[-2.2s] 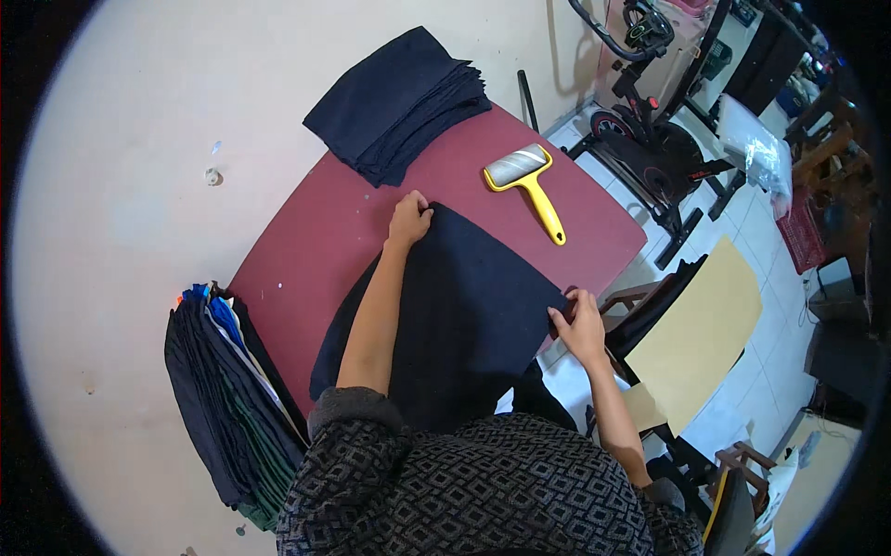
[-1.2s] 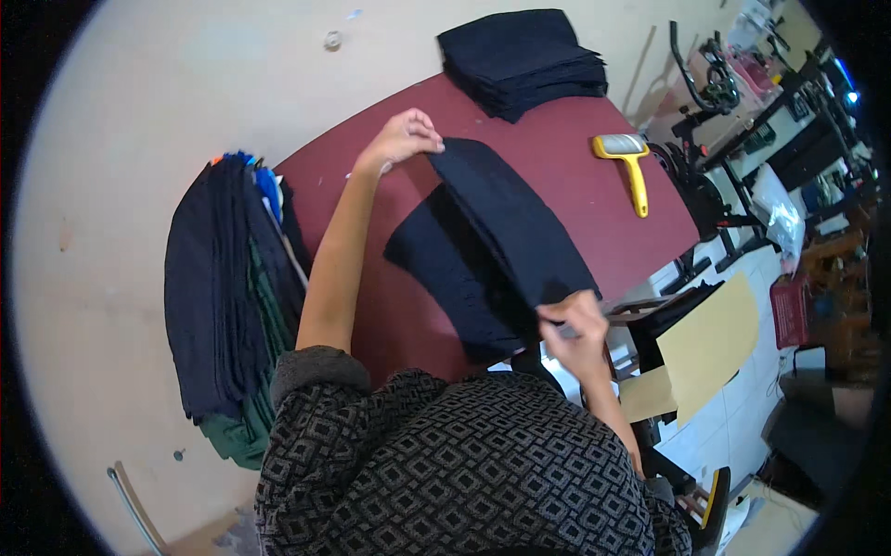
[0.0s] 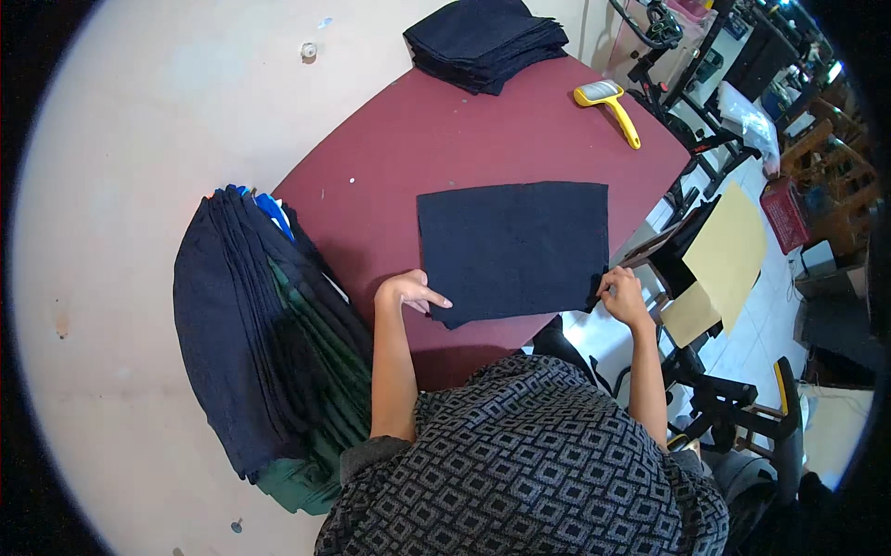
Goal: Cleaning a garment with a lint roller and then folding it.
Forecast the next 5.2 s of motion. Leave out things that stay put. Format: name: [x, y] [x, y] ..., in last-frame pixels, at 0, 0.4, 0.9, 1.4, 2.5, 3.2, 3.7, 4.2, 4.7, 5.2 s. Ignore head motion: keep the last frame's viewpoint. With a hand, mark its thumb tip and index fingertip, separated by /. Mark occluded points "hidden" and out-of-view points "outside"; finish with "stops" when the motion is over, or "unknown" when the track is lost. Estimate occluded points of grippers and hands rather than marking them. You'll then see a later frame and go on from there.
dark navy shorts: [514, 250] [514, 253] [516, 251] [516, 250] [518, 257] [522, 258] [523, 258] [529, 176] [500, 6] [479, 25]
left hand: [449, 306]/[425, 292] [406, 245]/[403, 257] [507, 220]/[501, 193] [453, 206]/[424, 192] [483, 253]/[460, 227] [477, 267]/[434, 248] [439, 267]/[425, 276] [452, 218]/[433, 212] [440, 28]/[428, 25] [420, 55]/[409, 54]
right hand: [608, 295]/[603, 295] [607, 263]/[601, 257] [517, 222]/[514, 195] [553, 199]/[567, 173] [558, 243]/[565, 214] [595, 268]/[616, 250] [594, 277]/[599, 285] [579, 162]/[564, 151] [549, 1]/outside [531, 13]/[527, 10]

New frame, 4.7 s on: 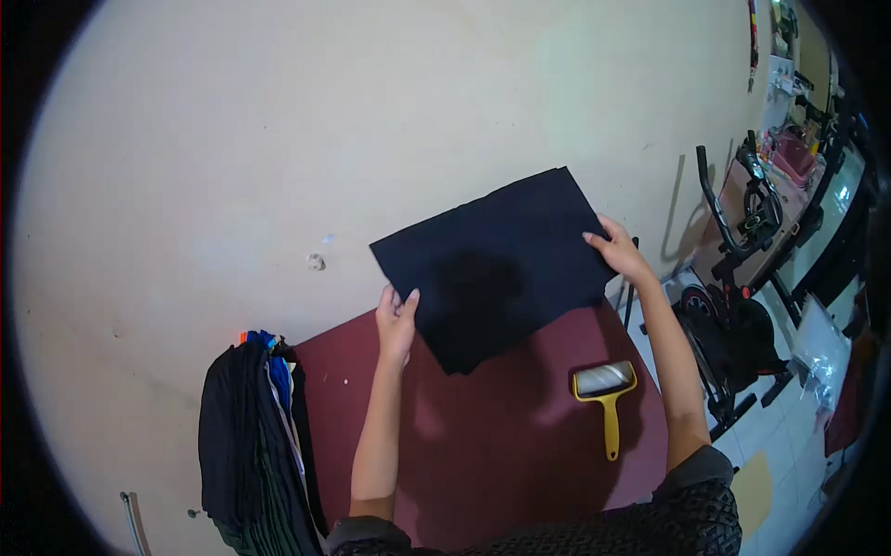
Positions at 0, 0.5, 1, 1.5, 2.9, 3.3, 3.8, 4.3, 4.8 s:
dark navy shorts: [494, 267] [506, 246] stops
dark navy shorts: [219, 424] [219, 424] [219, 424] [219, 424] [241, 497] [306, 470] [316, 468] [284, 520] [425, 523]
left hand: [415, 292]/[410, 279] [439, 269]/[431, 263] [449, 474]/[421, 459] [397, 543]/[390, 536] outside/[256, 555] [214, 524]/[214, 518] [224, 454]/[217, 453] [229, 526]/[210, 513] outside
right hand: [585, 237]/[580, 223] [582, 226]/[581, 217] [570, 304]/[572, 282] [453, 507]/[437, 483] [275, 532]/[274, 527] [342, 491]/[343, 481] [365, 502]/[366, 486] [368, 480]/[371, 463] [404, 418]/[405, 407]

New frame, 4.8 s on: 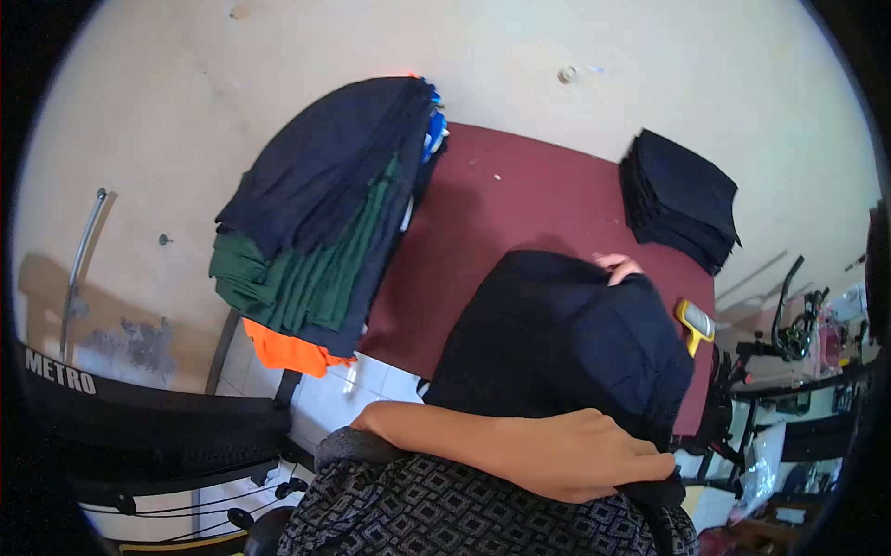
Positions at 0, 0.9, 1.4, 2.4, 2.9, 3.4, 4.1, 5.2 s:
dark navy shorts: [564, 341] [587, 317] [549, 302] [550, 320] stops
yellow lint roller: [695, 329] [695, 329] [695, 329] [693, 334] [606, 321] [496, 243] [508, 303] [481, 343]
left hand: [600, 493]/[653, 467] [501, 355]/[504, 317] [460, 327]/[469, 304] [463, 330]/[460, 307] [450, 330]/[446, 311] [454, 318]/[447, 297] [455, 306]/[466, 247] [458, 303]/[470, 249]
right hand: [592, 235]/[600, 227] [585, 203]/[590, 198] [549, 349]/[566, 330] [673, 364]/[691, 355] [605, 345]/[613, 327] [500, 265]/[501, 242] [503, 333]/[515, 307] [487, 375]/[490, 352]

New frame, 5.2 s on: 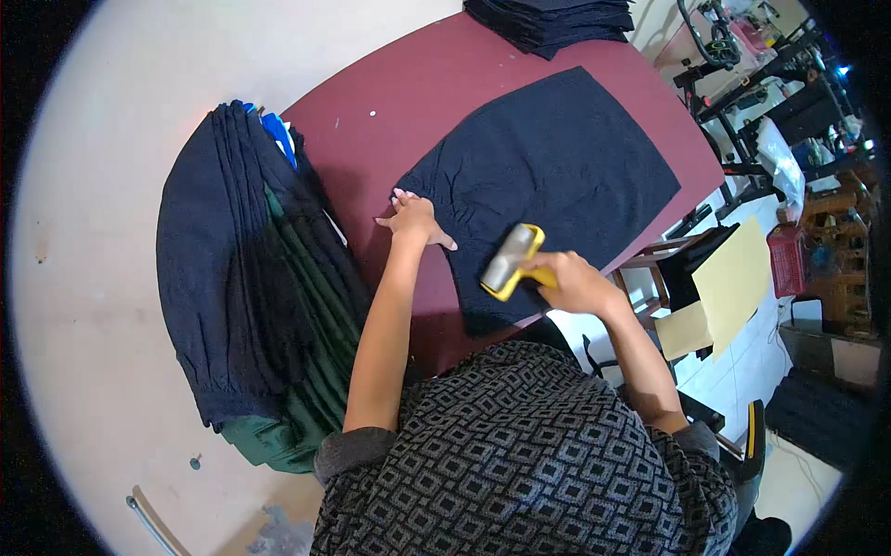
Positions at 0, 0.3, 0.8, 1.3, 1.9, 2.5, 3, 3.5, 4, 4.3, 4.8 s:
yellow lint roller: [521, 268] [572, 291] [590, 260] [570, 177] [621, 193] [677, 204] [589, 90] [665, 170] [583, 137] [539, 114] [664, 192]
right hand: [548, 287]/[529, 265] [592, 322]/[581, 295] [612, 280]/[595, 255] [579, 203]/[573, 176] [627, 217]/[619, 191] [684, 228]/[669, 208] [591, 113]/[584, 92] [668, 202]/[663, 176] [597, 162]/[582, 139] [552, 140]/[539, 115] [681, 217]/[670, 193]

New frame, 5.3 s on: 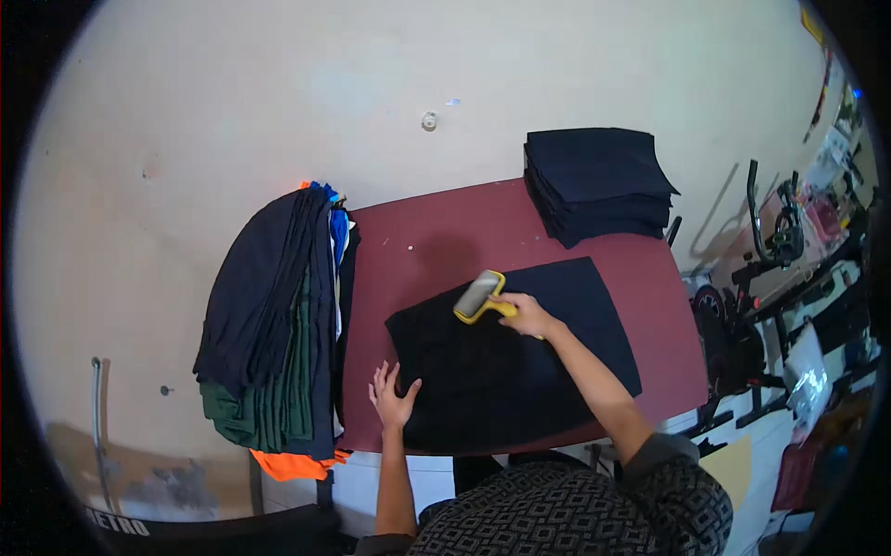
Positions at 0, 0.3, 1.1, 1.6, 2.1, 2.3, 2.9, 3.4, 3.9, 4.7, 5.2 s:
yellow lint roller: [486, 300] [480, 307] [672, 343] [672, 349] [672, 349] [672, 349] [672, 349] [616, 345] [570, 291] [539, 357] [605, 360]
left hand: [419, 382]/[397, 364] [418, 383]/[396, 365] [409, 382]/[389, 366] [406, 365]/[394, 354] [412, 348]/[427, 356] [405, 351]/[422, 352] [411, 362]/[397, 377] [403, 363]/[406, 371] [403, 364]/[407, 365] [406, 363]/[409, 364] [528, 406]/[500, 407]
right hand: [500, 319]/[489, 293] [490, 334]/[483, 306] [647, 376]/[662, 373] [626, 384]/[635, 381] [447, 415]/[445, 409] [421, 445]/[416, 439] [635, 383]/[648, 372] [620, 369]/[634, 355] [575, 313]/[585, 292] [569, 365]/[554, 347] [628, 353]/[615, 347]

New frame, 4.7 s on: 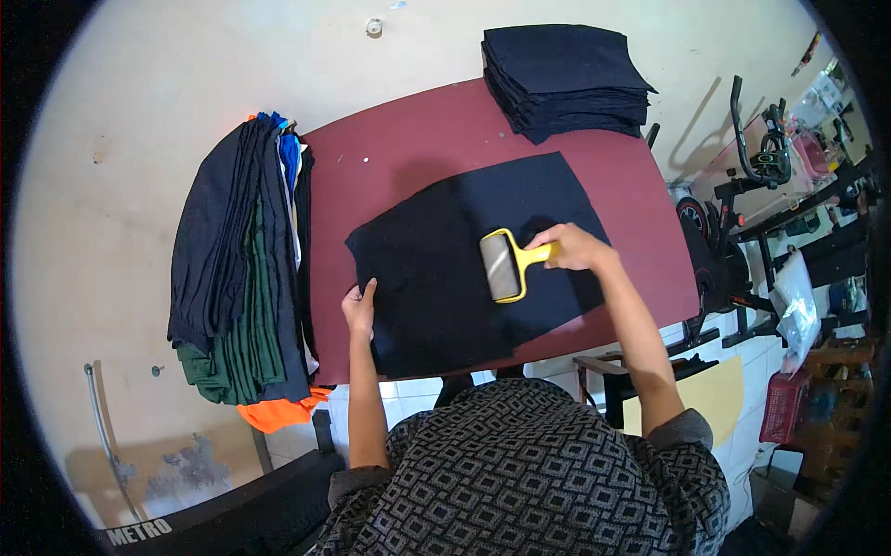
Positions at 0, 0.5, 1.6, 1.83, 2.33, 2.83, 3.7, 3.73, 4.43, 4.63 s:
yellow lint roller: [515, 261] [588, 263] [601, 290] [575, 291] [619, 310] [470, 218] [417, 194] [424, 196] [654, 247] [651, 250]
left hand: [374, 282]/[378, 283] [508, 317]/[478, 320] [457, 317]/[454, 320] [491, 317]/[481, 322] [461, 204]/[443, 206] [419, 267]/[421, 276] [424, 272]/[426, 284] [423, 270]/[425, 279] [383, 351]/[368, 350] [372, 351]/[360, 348]
right hand: [550, 269]/[531, 250] [614, 256]/[599, 250] [621, 276]/[624, 274] [602, 294]/[596, 280] [643, 326]/[637, 307] [508, 236]/[499, 218] [453, 201]/[440, 189] [463, 204]/[450, 191] [654, 273]/[672, 263] [637, 272]/[665, 259]

